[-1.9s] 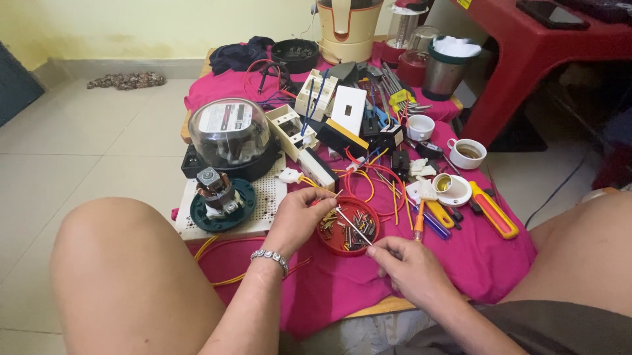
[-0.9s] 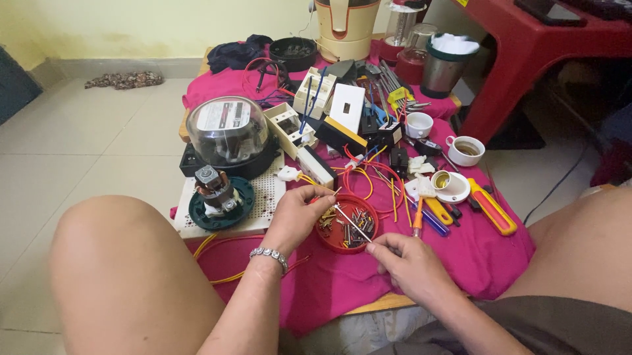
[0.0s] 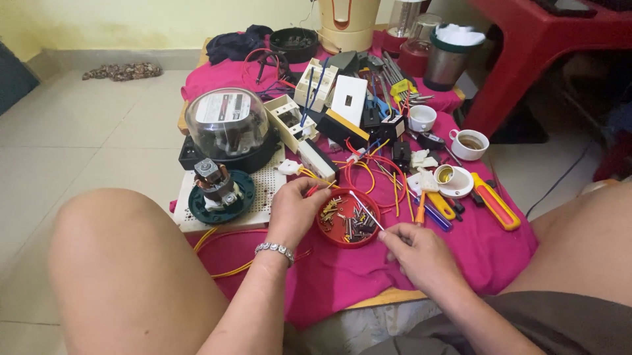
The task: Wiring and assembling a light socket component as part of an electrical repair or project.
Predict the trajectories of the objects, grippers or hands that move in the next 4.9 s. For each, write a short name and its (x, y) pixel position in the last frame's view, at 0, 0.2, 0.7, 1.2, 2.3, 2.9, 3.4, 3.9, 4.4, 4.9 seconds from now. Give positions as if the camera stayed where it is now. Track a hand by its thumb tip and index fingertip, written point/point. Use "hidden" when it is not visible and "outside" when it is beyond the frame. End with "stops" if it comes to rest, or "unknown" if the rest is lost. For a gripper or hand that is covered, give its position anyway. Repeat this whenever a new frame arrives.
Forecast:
red-handled screwdriver: (382, 229) (381, 230) (408, 225) (395, 215) (390, 221) (395, 222) (398, 220) (399, 221) (402, 222) (400, 215)
white plug with yellow wires: (289, 168) (289, 168) (289, 168) (289, 168) (289, 168) (295, 164) (238, 157) (263, 154) (308, 179) (281, 161)
long red wire: (237, 232) (237, 230) (227, 231) (214, 238) (244, 209) (298, 190) stops
left hand: (327, 194)/(326, 189) (329, 197)/(327, 196) (321, 214)/(315, 204) (289, 176)/(289, 170) (306, 189)/(304, 188) (309, 159)/(313, 154) (241, 131)/(257, 129) (267, 153)/(262, 124) (300, 195)/(309, 169) (301, 189)/(298, 168)
right hand: (386, 236)/(380, 245) (384, 237)/(380, 245) (410, 232)/(409, 215) (387, 211)/(387, 193) (381, 216)/(382, 200) (387, 217)/(385, 201) (388, 213)/(388, 200) (395, 210)/(394, 197) stops

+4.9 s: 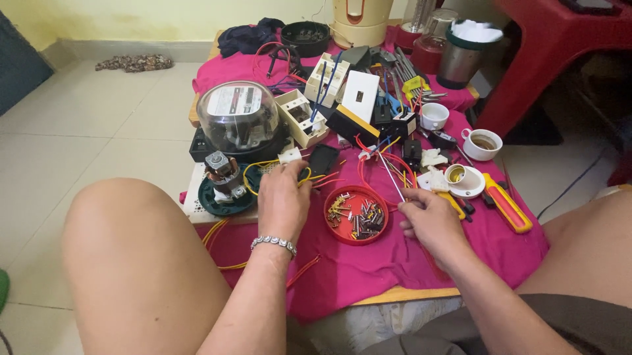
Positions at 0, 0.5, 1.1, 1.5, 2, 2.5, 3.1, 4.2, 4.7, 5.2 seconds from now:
red-handled screwdriver: (410, 215) (409, 215) (408, 214) (392, 214) (395, 217) (384, 223) (382, 218) (448, 190) (445, 192) (432, 193)
white plug with yellow wires: (290, 157) (290, 156) (290, 155) (295, 156) (309, 162) (356, 179) (324, 224) (392, 158) (387, 165) (365, 180)
long red wire: (320, 182) (320, 182) (320, 182) (320, 182) (320, 182) (320, 182) (320, 182) (242, 231) (250, 248) (253, 248)
left hand: (310, 186)/(307, 165) (317, 177)/(314, 173) (294, 181)/(296, 175) (326, 174)/(338, 154) (315, 166)/(310, 139) (376, 183)/(368, 139) (339, 166)/(336, 139) (305, 186)/(298, 183) (313, 166)/(299, 156) (318, 175)/(320, 171)
right hand: (403, 207)/(404, 196) (403, 204)/(402, 194) (401, 199)/(400, 190) (379, 200)/(370, 199) (377, 203)/(369, 200) (360, 209)/(357, 202) (362, 202)/(359, 200) (448, 162)/(444, 163) (444, 164)/(441, 167) (424, 167)/(421, 167)

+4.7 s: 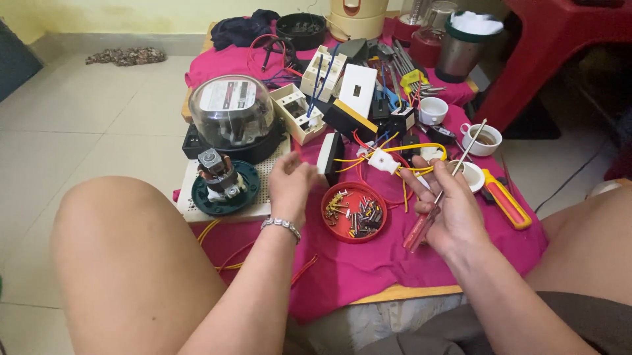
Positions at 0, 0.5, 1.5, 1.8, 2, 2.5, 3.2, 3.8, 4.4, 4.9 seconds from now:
red-handled screwdriver: (443, 189) (430, 191) (428, 194) (427, 195) (427, 195) (427, 197) (426, 196) (410, 200) (411, 202) (402, 246)
white plug with yellow wires: (384, 162) (362, 177) (395, 230) (391, 230) (392, 231) (390, 231) (388, 232) (352, 211) (346, 185) (321, 177)
long red wire: (243, 248) (246, 249) (243, 245) (242, 243) (243, 233) (254, 230) (259, 214) stops
left hand: (309, 163)/(295, 154) (314, 173)/(317, 168) (332, 200)/(329, 192) (320, 208)/(319, 202) (294, 183)/(294, 179) (300, 190)/(307, 190) (333, 179)/(337, 161) (331, 193)/(333, 191) (349, 195)/(340, 186) (322, 188)/(318, 181)
right hand: (442, 161)/(439, 163) (422, 164)/(419, 164) (416, 170)/(410, 170) (414, 171)/(408, 170) (414, 171)/(409, 172) (413, 172)/(408, 173) (412, 172)/(407, 173) (402, 174)/(397, 174) (397, 194)/(396, 170) (396, 245)/(393, 262)

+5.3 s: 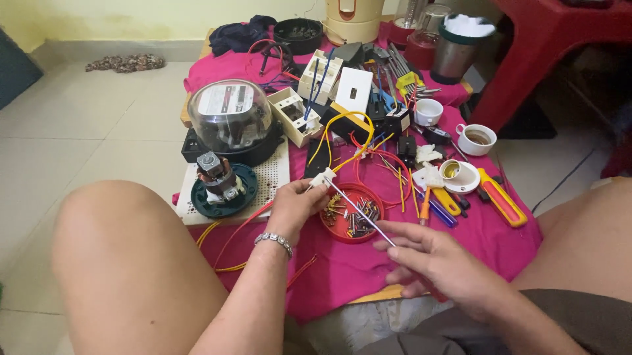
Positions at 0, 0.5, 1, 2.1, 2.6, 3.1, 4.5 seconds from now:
red-handled screwdriver: (393, 245) (388, 243) (388, 240) (392, 251) (392, 246) (392, 249) (400, 256)
white plug with yellow wires: (323, 179) (324, 179) (325, 178) (334, 183) (330, 177) (329, 179) (341, 187)
left hand: (322, 189)/(321, 184) (322, 191)/(323, 185) (322, 192)/(320, 178) (328, 198)/(325, 182) (326, 192)/(322, 177) (327, 193)/(321, 177) (334, 201)/(333, 184)
right hand: (393, 251)/(380, 229) (389, 250)/(378, 232) (399, 238)/(375, 229) (390, 260)/(379, 242) (398, 255)/(386, 246) (392, 258)/(382, 238) (403, 253)/(392, 270)

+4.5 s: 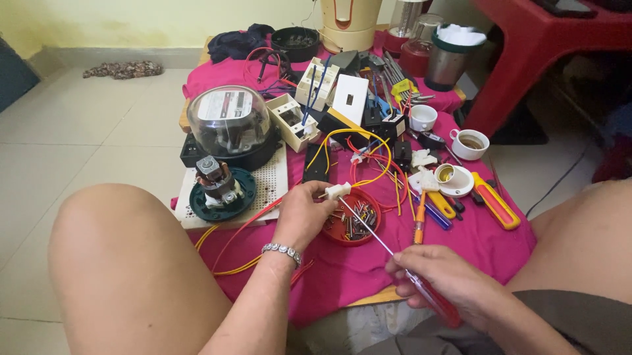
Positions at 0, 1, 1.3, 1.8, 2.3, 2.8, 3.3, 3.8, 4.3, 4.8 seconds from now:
red-handled screwdriver: (397, 259) (397, 258) (399, 259) (400, 261) (401, 263) (398, 241) (396, 240) (395, 239) (397, 241) (408, 227)
white plug with yellow wires: (339, 191) (338, 194) (338, 196) (340, 198) (343, 199) (339, 198) (334, 195) (334, 188) (327, 182) (357, 190)
left hand: (332, 206)/(331, 189) (334, 208)/(331, 194) (335, 208)/(332, 196) (335, 210)/(329, 198) (339, 215)/(337, 200) (339, 212)/(333, 200) (332, 205)/(326, 196) (325, 202)/(331, 184) (328, 190)/(324, 178) (358, 199)/(345, 190)
right hand: (400, 257)/(389, 274) (387, 253)/(388, 257) (391, 245)/(382, 251) (389, 251)/(382, 253) (385, 250)/(382, 251) (391, 238)/(388, 233) (391, 236)/(389, 232) (393, 237)/(390, 233) (390, 236)/(388, 233) (389, 209)/(383, 216)

